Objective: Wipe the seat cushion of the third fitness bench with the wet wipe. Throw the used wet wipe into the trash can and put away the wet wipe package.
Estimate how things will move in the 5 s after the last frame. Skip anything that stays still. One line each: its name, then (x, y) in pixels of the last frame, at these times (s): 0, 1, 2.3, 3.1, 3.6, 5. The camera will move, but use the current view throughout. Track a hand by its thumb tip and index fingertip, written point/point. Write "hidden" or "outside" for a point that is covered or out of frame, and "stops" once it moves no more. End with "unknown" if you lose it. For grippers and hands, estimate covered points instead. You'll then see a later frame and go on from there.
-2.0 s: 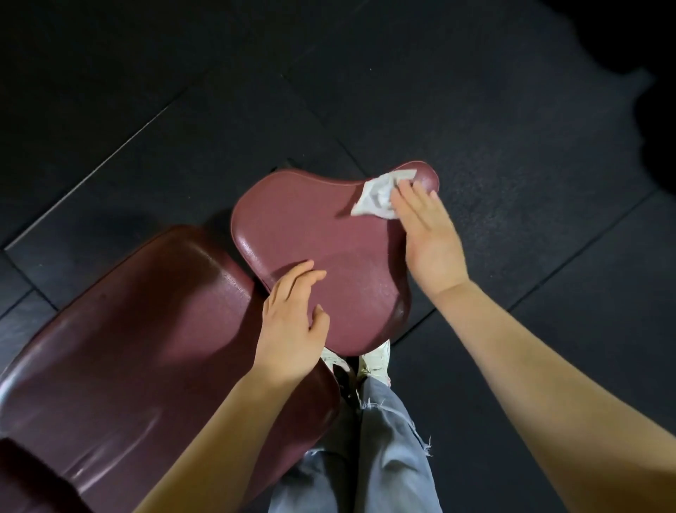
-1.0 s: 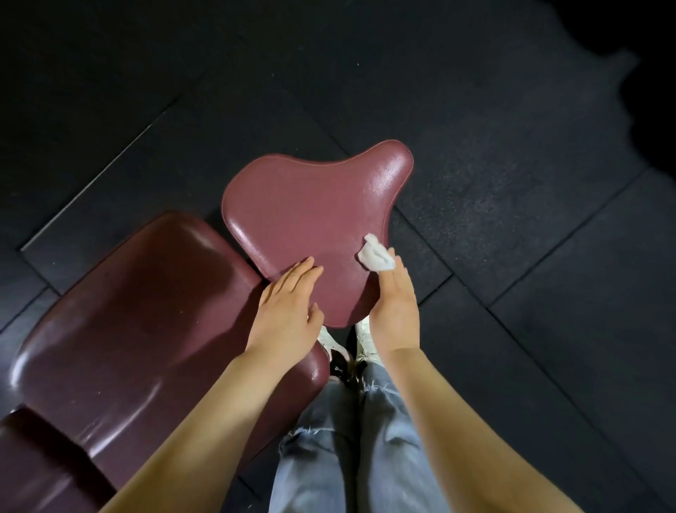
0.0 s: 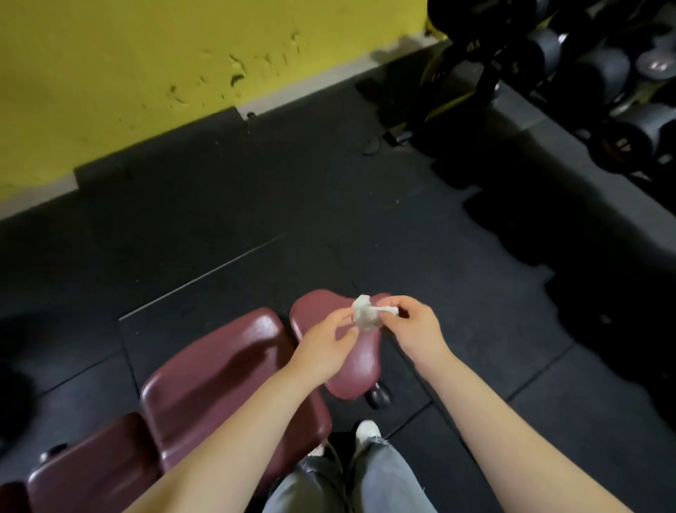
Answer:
white wet wipe: (368, 313) outside outside outside hidden hidden
left hand: (355, 328)/(362, 310) outside outside outside outside outside
right hand: (382, 317)/(378, 311) outside outside outside outside outside

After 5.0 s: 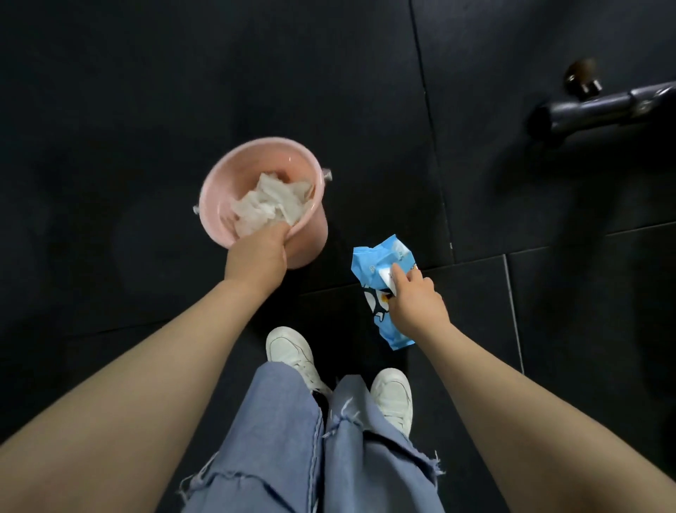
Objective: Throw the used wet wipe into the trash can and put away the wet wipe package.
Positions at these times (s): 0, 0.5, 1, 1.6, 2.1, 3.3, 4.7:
blue wet wipe package: (387, 289) (551, 425) hidden hidden hidden hidden hidden
pink trash bucket with used wipes: (265, 201) (319, 349) hidden hidden hidden hidden hidden
left hand: (276, 243)/(286, 240) (311, 405)/(333, 404) unknown
right hand: (393, 293)/(396, 266) (562, 434)/(574, 379) unknown

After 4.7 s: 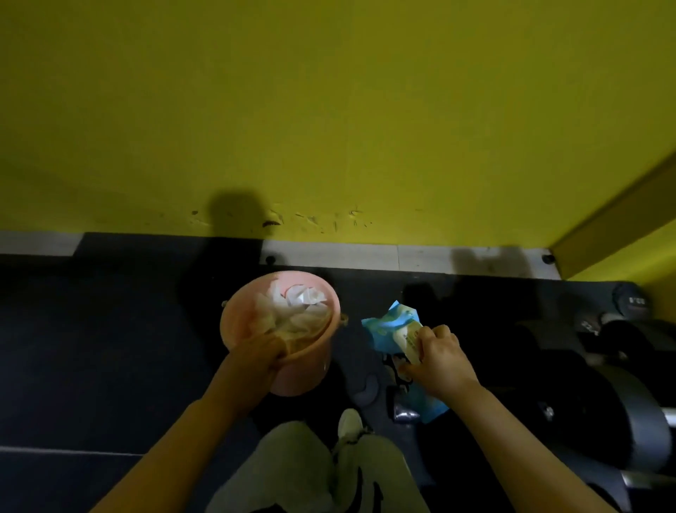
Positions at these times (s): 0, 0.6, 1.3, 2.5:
blue wet wipe package: (406, 354) (393, 232) (366, 224) (355, 235)
pink trash bucket with used wipes: (282, 329) (306, 225) (308, 221) (311, 241)
left hand: (277, 361)/(274, 368) (301, 245)/(303, 244) (311, 241)/(316, 238) (318, 261)/(318, 256)
right hand: (399, 364)/(418, 340) (389, 235)/(403, 228) (369, 231)/(374, 223) (339, 251)/(332, 237)

